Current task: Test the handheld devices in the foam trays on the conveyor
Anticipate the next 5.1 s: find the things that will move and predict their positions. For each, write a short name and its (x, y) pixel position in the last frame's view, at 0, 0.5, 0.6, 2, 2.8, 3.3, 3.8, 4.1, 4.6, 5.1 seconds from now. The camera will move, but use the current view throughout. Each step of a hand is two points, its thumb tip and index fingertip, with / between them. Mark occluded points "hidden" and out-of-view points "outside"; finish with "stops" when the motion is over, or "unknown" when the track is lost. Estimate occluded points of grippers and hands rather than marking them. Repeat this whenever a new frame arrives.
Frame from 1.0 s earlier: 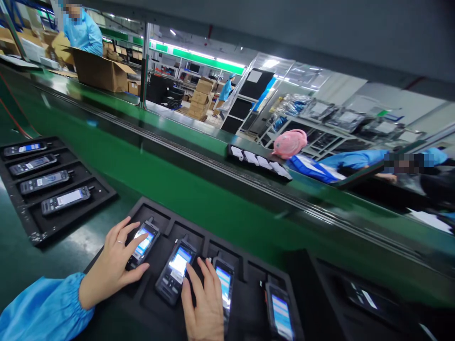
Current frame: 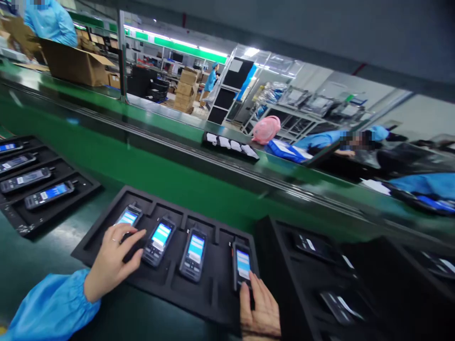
left hand: (136, 246)/(145, 233) (189, 286)/(196, 270) (187, 285)/(196, 270) (187, 282)/(195, 269) (202, 265)/(199, 242) (197, 267)/(198, 246) (195, 263)/(198, 245) (194, 260)/(198, 247) (191, 257)/(197, 247) (184, 278)/(192, 272)
right hand: (241, 289)/(245, 272) (245, 302)/(247, 284) (248, 304)/(249, 286) (248, 301)/(243, 284) (255, 275)/(249, 257) (257, 274)/(249, 258) (254, 274)/(246, 259) (256, 273)/(248, 258) (258, 277)/(249, 261) (250, 301)/(245, 284)

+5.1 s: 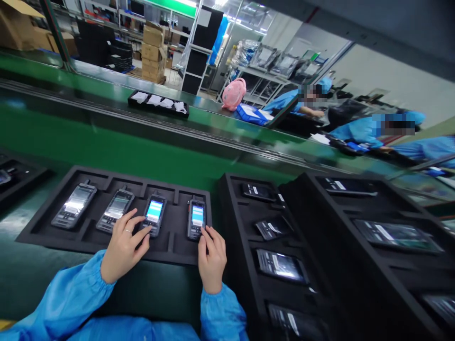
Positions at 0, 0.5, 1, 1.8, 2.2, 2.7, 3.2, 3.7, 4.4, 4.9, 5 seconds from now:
black handheld device: (75, 206) (75, 206) (75, 206) (75, 206) (75, 206) (75, 206) (75, 206) (75, 206) (79, 199) (126, 253) (139, 262)
left hand: (144, 233)/(152, 227) (150, 234)/(156, 226) (149, 233)/(156, 225) (155, 209)/(158, 196) (149, 212)/(159, 204) (156, 218)/(156, 203) (153, 222)/(158, 213) (147, 217)/(153, 208) (92, 205)/(74, 191) (134, 254)/(125, 226) (144, 257)/(142, 233)
right hand: (202, 237)/(200, 227) (203, 236)/(200, 226) (203, 236)/(199, 227) (206, 218)/(202, 206) (204, 218)/(201, 207) (206, 220)/(203, 209) (206, 222)/(202, 213) (207, 223)/(200, 216) (204, 220)/(199, 216) (130, 283)/(140, 266) (127, 287)/(139, 272)

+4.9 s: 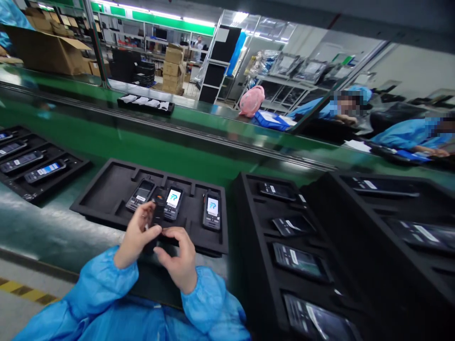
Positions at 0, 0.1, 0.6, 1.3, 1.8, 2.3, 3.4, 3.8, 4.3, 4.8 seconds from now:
black handheld device: (155, 220) (165, 229) (160, 231) (162, 235) (165, 236) (168, 239) (119, 182) (111, 188) stops
black handheld device: (141, 195) (141, 195) (141, 195) (141, 195) (141, 195) (141, 195) (141, 195) (148, 186) (176, 226) (167, 225)
left hand: (161, 224)/(153, 204) (169, 226)/(166, 212) (162, 224)/(161, 215) (161, 234)/(160, 211) (167, 254)/(157, 207) (168, 257)/(164, 210) (125, 186)/(116, 164) (154, 193)/(149, 175) (175, 227)/(176, 207) (168, 228)/(159, 198)
right hand: (158, 244)/(165, 235) (156, 246)/(164, 238) (166, 255)/(157, 250) (159, 261)/(169, 226) (162, 266)/(169, 229) (163, 265)/(170, 229) (182, 234)/(182, 221) (178, 234)/(174, 227) (171, 242)/(173, 238) (163, 250)/(171, 218)

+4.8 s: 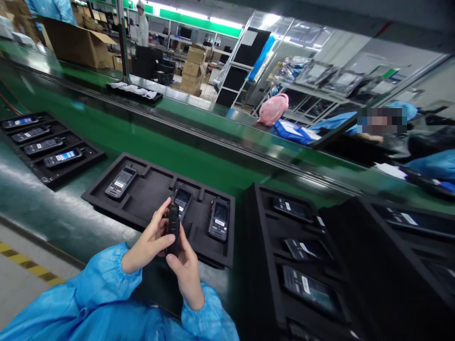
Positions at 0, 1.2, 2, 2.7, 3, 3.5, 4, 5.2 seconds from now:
black handheld device: (173, 228) (179, 229) (150, 190) (145, 193) stops
black handheld device: (181, 202) (181, 202) (181, 202) (188, 227) (182, 220) (183, 224) (186, 225) (187, 226)
left hand: (174, 232)/(167, 199) (177, 243)/(176, 202) (161, 196)/(159, 175) (187, 233)/(190, 210) (182, 221)/(178, 198) (181, 235)/(179, 198) (183, 244)/(183, 203) (185, 248)/(184, 202)
right hand: (167, 254)/(177, 221) (173, 257)/(177, 224) (188, 240)/(188, 226) (179, 250)/(179, 250) (179, 243)/(186, 228) (175, 252)/(187, 225) (177, 250)/(187, 223) (175, 253)/(183, 222)

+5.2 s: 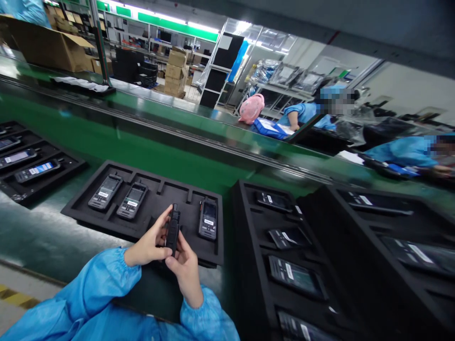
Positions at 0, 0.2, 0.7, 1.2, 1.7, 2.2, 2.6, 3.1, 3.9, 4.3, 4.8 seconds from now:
black handheld device: (172, 231) (168, 219) (168, 208) (172, 200) stops
black handheld device: (208, 219) (208, 219) (206, 217) (198, 223) (164, 228) (160, 228) (166, 228) stops
left hand: (174, 252)/(171, 206) (171, 234)/(165, 195) (174, 214)/(171, 193) (179, 230)/(183, 215) (164, 215)/(169, 217) (162, 216)/(163, 203) (163, 220)/(161, 202) (167, 237)/(163, 201) (170, 246)/(164, 203) (164, 240)/(163, 201) (164, 233)/(163, 201)
right hand: (165, 259)/(172, 226) (187, 236)/(190, 223) (197, 227)/(207, 215) (190, 233)/(211, 214) (170, 246)/(169, 240) (165, 252)/(168, 234) (158, 252)/(171, 223) (158, 254)/(172, 224) (166, 248)/(176, 221) stops

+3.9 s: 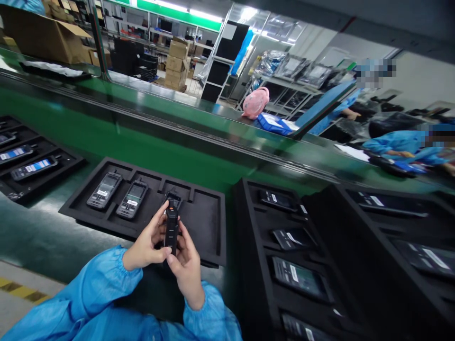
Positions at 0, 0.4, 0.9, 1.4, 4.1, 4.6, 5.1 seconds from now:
black handheld device: (171, 230) (170, 230) (170, 230) (170, 230) outside hidden hidden
left hand: (171, 249)/(165, 202) (166, 243)/(164, 200) (165, 235)/(164, 201) (171, 242)/(164, 202) (258, 248)/(245, 247) (91, 190)/(91, 183) (96, 221)/(100, 204)

